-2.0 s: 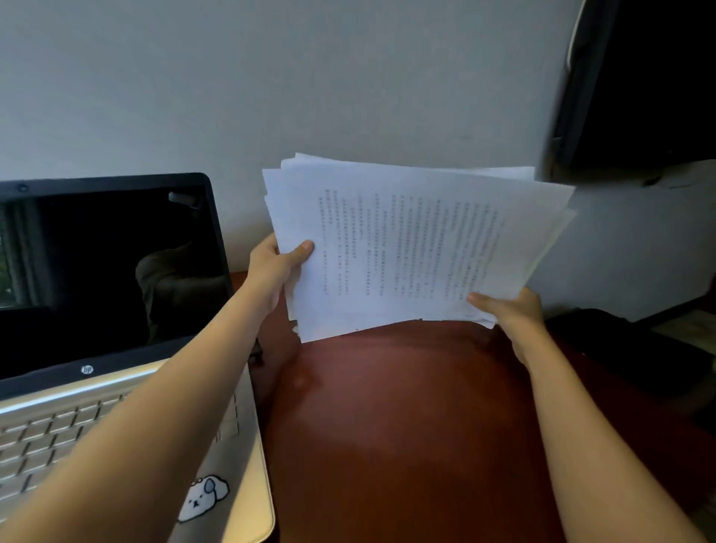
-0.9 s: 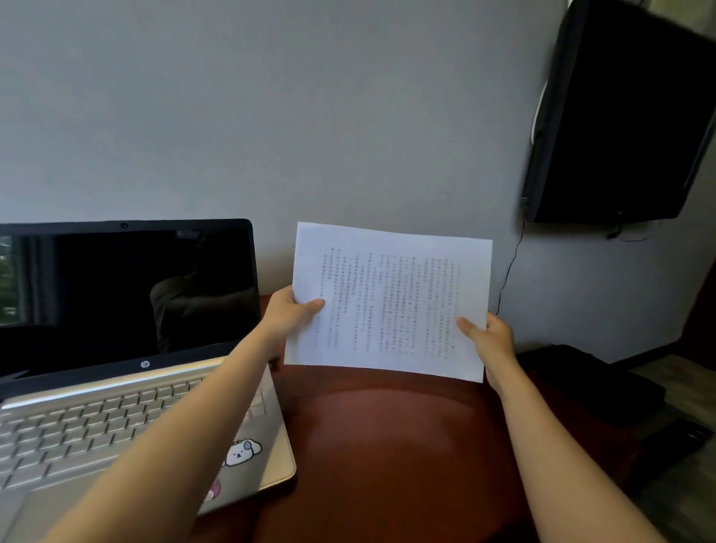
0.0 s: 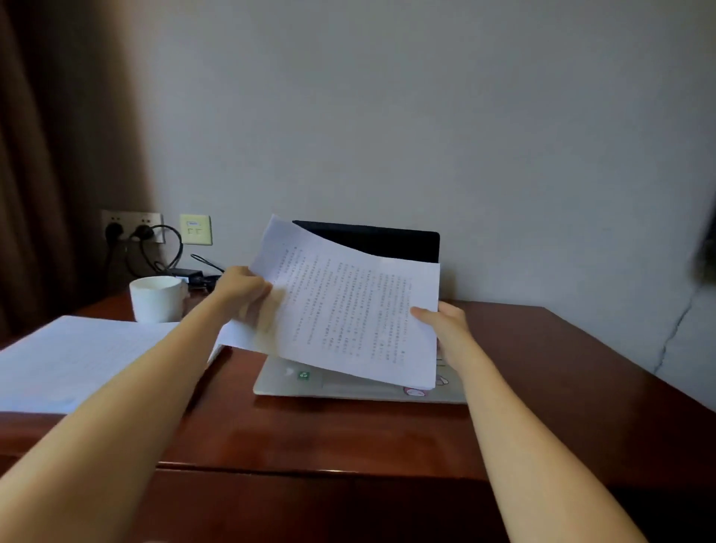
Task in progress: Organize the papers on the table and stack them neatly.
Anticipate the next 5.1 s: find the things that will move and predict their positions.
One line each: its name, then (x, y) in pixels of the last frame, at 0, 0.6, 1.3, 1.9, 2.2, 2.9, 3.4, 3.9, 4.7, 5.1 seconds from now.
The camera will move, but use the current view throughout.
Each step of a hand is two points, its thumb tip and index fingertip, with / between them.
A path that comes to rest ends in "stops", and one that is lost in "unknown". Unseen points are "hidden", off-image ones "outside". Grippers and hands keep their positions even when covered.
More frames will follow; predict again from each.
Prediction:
thin sheaf of printed papers: (339, 311) (164, 340) (131, 377) (153, 393) (154, 396) (112, 385) (123, 364) (152, 286) (143, 264) (131, 285)
thick stack of white papers: (78, 360) (78, 360) (78, 360) (78, 360) (78, 360) (78, 360) (95, 304) (98, 206) (80, 177) (81, 204)
left hand: (264, 287)/(266, 289) (79, 310)/(67, 300) (45, 334)/(34, 329) (121, 314)/(119, 322) (146, 308)/(134, 325) (154, 315)/(166, 325) (157, 300)/(145, 326) (118, 264)/(125, 260) (87, 240)/(93, 221) (78, 255)/(90, 242)
right hand: (411, 313)/(410, 303) (252, 329)/(250, 324) (218, 318)/(236, 317) (179, 345)/(196, 326) (181, 330)/(195, 323) (140, 350)/(170, 334) (157, 323)/(175, 313) (179, 261)/(190, 251) (208, 255)/(239, 252) (223, 278)/(235, 275)

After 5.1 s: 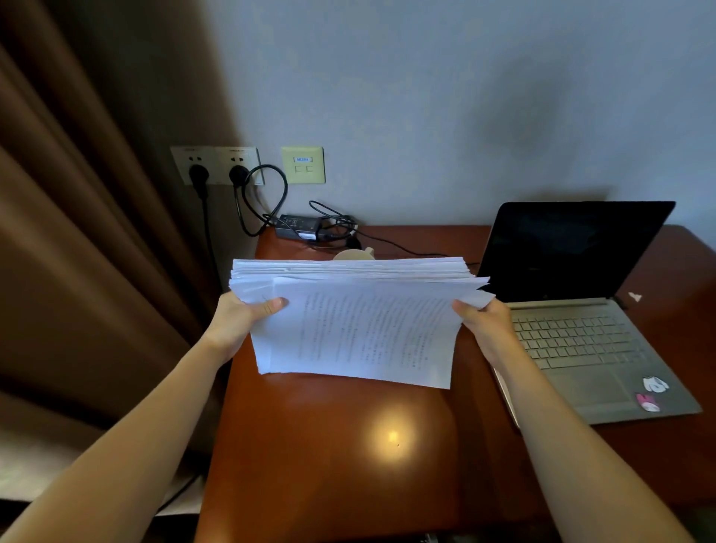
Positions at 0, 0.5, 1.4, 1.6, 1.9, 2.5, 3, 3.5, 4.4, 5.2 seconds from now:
thin sheaf of printed papers: (360, 330) (345, 338) (375, 293) (368, 286) (378, 299) (364, 298) (367, 297) (362, 286) (348, 315) (346, 324)
thick stack of white papers: (358, 308) (348, 312) (375, 281) (372, 274) (379, 281) (366, 285) (369, 290) (361, 280) (363, 292) (347, 303)
left hand: (286, 301)/(285, 277) (293, 311)/(283, 283) (357, 240)/(346, 218) (327, 245)/(313, 232) (329, 274)/(322, 247) (327, 265)/(285, 211) (341, 251)/(285, 182) (382, 225)/(366, 212) (296, 287)/(292, 257) (278, 304)/(254, 263)
right hand: (450, 304)/(453, 293) (410, 298)/(420, 282) (382, 220)/(394, 189) (447, 246)/(523, 203) (418, 284)/(427, 262) (405, 277)/(416, 245) (409, 265)/(420, 237) (392, 236)/(405, 207) (421, 314)/(424, 290) (406, 309)/(417, 277)

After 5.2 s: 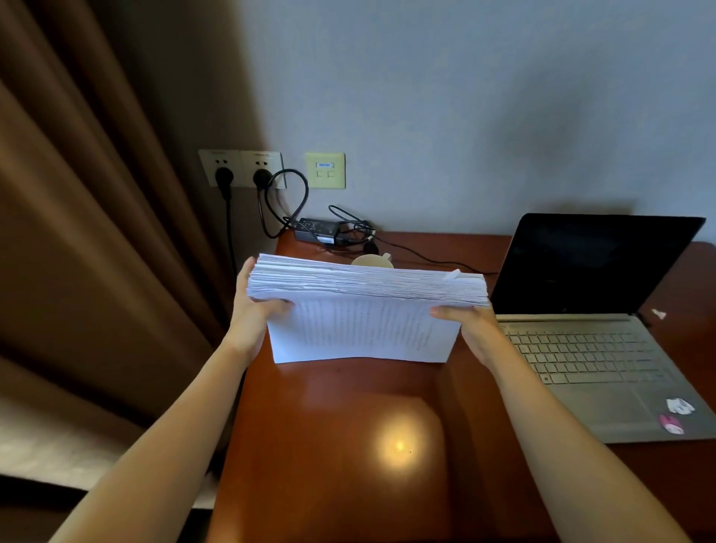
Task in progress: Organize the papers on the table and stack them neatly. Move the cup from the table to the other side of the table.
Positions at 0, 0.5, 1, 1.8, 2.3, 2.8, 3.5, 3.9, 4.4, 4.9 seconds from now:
thin sheaf of printed papers: (364, 328) (367, 311) (376, 321) (369, 293) (380, 324) (332, 329) (295, 345) (305, 345) (316, 345) (316, 343)
thick stack of white papers: (366, 307) (367, 301) (376, 315) (369, 290) (382, 316) (332, 329) (296, 348) (306, 347) (317, 347) (316, 346)
left hand: (299, 305)/(276, 264) (297, 290)/(290, 267) (307, 307)/(307, 292) (315, 265)/(309, 246) (347, 304)/(343, 279) (304, 296)/(292, 283) (242, 334)/(251, 323) (261, 322)/(267, 316) (272, 334)/(259, 328) (282, 323)/(258, 297)
right hand: (423, 315)/(435, 284) (429, 296)/(437, 274) (449, 296)/(454, 283) (437, 343)/(436, 324) (408, 345)/(415, 319) (370, 332)/(373, 311) (329, 334)/(337, 333) (358, 334)/(368, 339) (363, 338)/(380, 332) (390, 330)/(392, 337)

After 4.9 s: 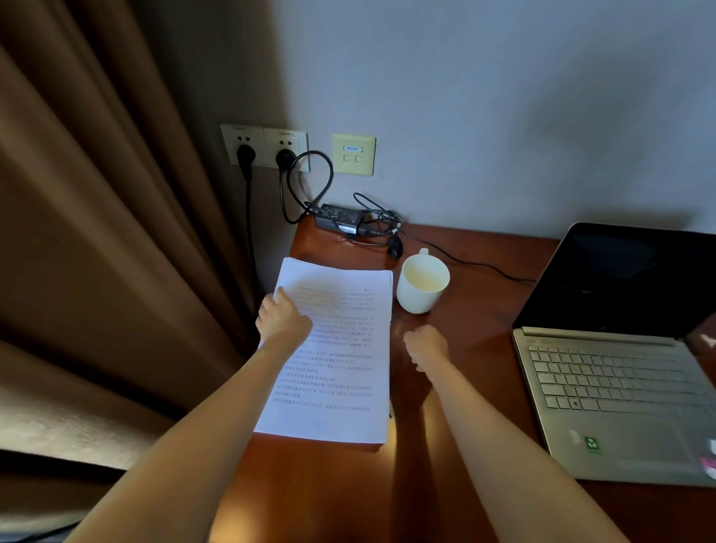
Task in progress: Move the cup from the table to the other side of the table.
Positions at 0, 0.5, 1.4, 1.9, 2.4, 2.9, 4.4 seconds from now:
white ceramic cup: (422, 282) (460, 269) (537, 287) (595, 318) outside outside outside
left hand: (297, 317)/(274, 288) (433, 307)/(403, 277) (460, 309)/(411, 282) (508, 339)/(481, 289) (655, 378)/(633, 312) outside outside
right hand: (409, 335)/(410, 341) (459, 295)/(447, 266) (466, 288)/(456, 288) (508, 305)/(490, 316) (666, 342)/(631, 347) outside outside

